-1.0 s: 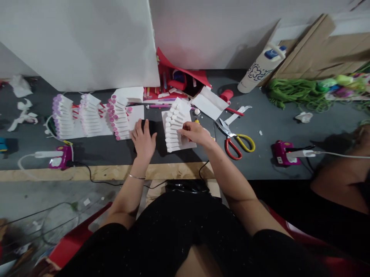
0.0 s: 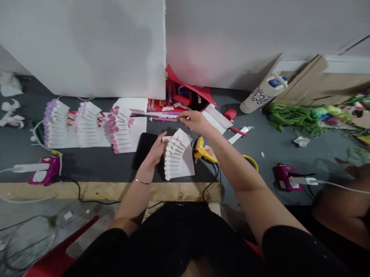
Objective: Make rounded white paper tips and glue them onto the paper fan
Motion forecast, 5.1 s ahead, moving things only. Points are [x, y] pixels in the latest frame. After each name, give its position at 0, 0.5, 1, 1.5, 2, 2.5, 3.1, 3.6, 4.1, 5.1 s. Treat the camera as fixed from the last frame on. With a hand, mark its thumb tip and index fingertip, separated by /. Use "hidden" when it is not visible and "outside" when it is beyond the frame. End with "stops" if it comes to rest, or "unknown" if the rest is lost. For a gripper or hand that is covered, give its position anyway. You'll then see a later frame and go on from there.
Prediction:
white paper fan with white rounded tips: [178, 155] [178, 151] [179, 151] [181, 146] stops
red marker pen: hidden hidden [176, 108] [193, 134] [189, 145] [172, 155] [165, 153] [162, 155] [169, 148] [236, 138]
purple marker pen: [164, 119] [164, 119] [164, 119] [164, 119] [164, 119] [164, 119] [164, 119] [161, 118] [170, 99] [169, 103]
pink marker pen: [190, 123] [190, 123] [190, 123] [190, 123] [190, 123] [185, 120] [170, 109] hidden hidden hidden
left hand: [169, 140]/[166, 133] [164, 137]/[164, 131] [165, 137]/[166, 131] [166, 140]/[163, 125] [182, 142]/[182, 141] [168, 137]/[168, 145] [162, 135]/[161, 144] [158, 134]/[158, 144] [159, 133]/[160, 140] [193, 163]/[193, 169]
right hand: [181, 120]/[176, 121] [167, 106]/[168, 105] [179, 110]/[182, 109] [202, 137]/[208, 138] [205, 146]/[206, 147] [191, 124]/[190, 123] [176, 114]/[174, 110] [168, 121]/[167, 118] [168, 91]/[171, 96] [232, 131]/[221, 141]

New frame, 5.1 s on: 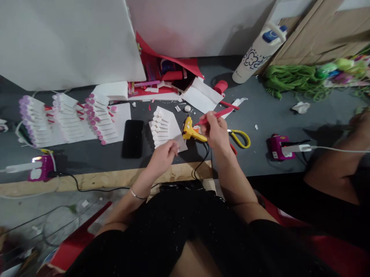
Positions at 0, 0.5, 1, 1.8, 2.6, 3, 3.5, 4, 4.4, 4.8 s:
white paper fan with white rounded tips: [165, 129] [165, 129] [165, 129] [161, 131] [162, 143] [163, 142] [165, 144] [164, 146] [164, 133] [166, 135]
red marker pen: [217, 115] [200, 135] [205, 130] [190, 116] [186, 133] [187, 134] [192, 127] [190, 123] [187, 121] [188, 125]
yellow hot glue gun: [193, 131] [190, 129] [194, 123] [205, 134] stops
left hand: [177, 147]/[177, 153] [179, 158]/[178, 160] [181, 127]/[185, 123] [155, 107]/[160, 109] [169, 122]/[171, 120] [169, 123]/[172, 120] [169, 124]/[170, 122] [162, 131]/[166, 128] [152, 122]/[155, 116] [156, 125]/[154, 115]
right hand: [212, 108]/[204, 120] [197, 137]/[192, 135] [200, 133]/[197, 127] [183, 111]/[183, 113] [176, 130]/[176, 130] [175, 129]/[176, 130] [182, 124]/[182, 125] [183, 119]/[186, 124] [184, 118]/[179, 116] [180, 124]/[179, 121]

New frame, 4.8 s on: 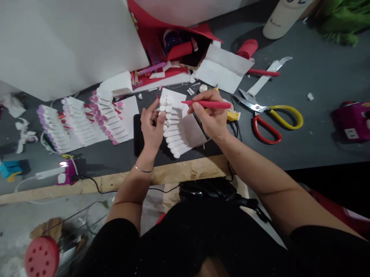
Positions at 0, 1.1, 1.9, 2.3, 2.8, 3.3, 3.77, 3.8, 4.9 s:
white paper fan with white rounded tips: [179, 123] [184, 137] stops
red marker pen: [207, 104] [208, 95] stops
left hand: [164, 112]/[161, 101] [168, 116]/[175, 111] stops
right hand: [195, 102]/[193, 101] [202, 89]/[200, 98] [204, 86]/[202, 98] [201, 88]/[202, 99] [199, 89]/[202, 98] [199, 89]/[200, 99] [200, 89]/[200, 97] stops

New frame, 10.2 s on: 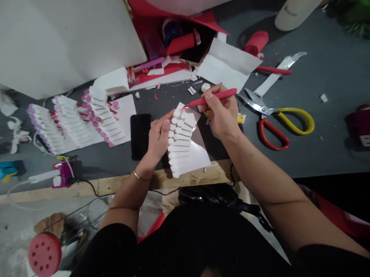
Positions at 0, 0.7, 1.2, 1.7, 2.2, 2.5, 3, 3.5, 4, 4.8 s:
red marker pen: [211, 98] [210, 99] [210, 100] [207, 101] [207, 101] [206, 104] [205, 104] [205, 104] [207, 105] [205, 108]
right hand: [203, 91]/[203, 99] [201, 90]/[203, 99] [202, 92]/[202, 101] [202, 95]/[202, 103] [204, 96]/[204, 102] [202, 100]/[201, 103] [202, 100]/[201, 104] [202, 100]/[201, 104] [203, 100]/[203, 105] [201, 107]/[201, 107]

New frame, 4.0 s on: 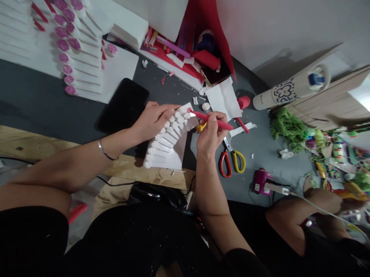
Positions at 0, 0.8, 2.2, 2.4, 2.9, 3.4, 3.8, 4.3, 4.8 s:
red marker pen: [211, 120] [210, 122] [207, 128] [214, 126] [212, 121] [213, 119] [211, 119] [213, 118] [267, 123]
right hand: [212, 114]/[206, 118] [209, 119]/[207, 119] [201, 127]/[200, 125] [211, 123]/[209, 124] [214, 112]/[209, 123] [216, 109]/[211, 124] [217, 111]/[207, 122] [215, 111]/[203, 118] [267, 117]/[255, 115]

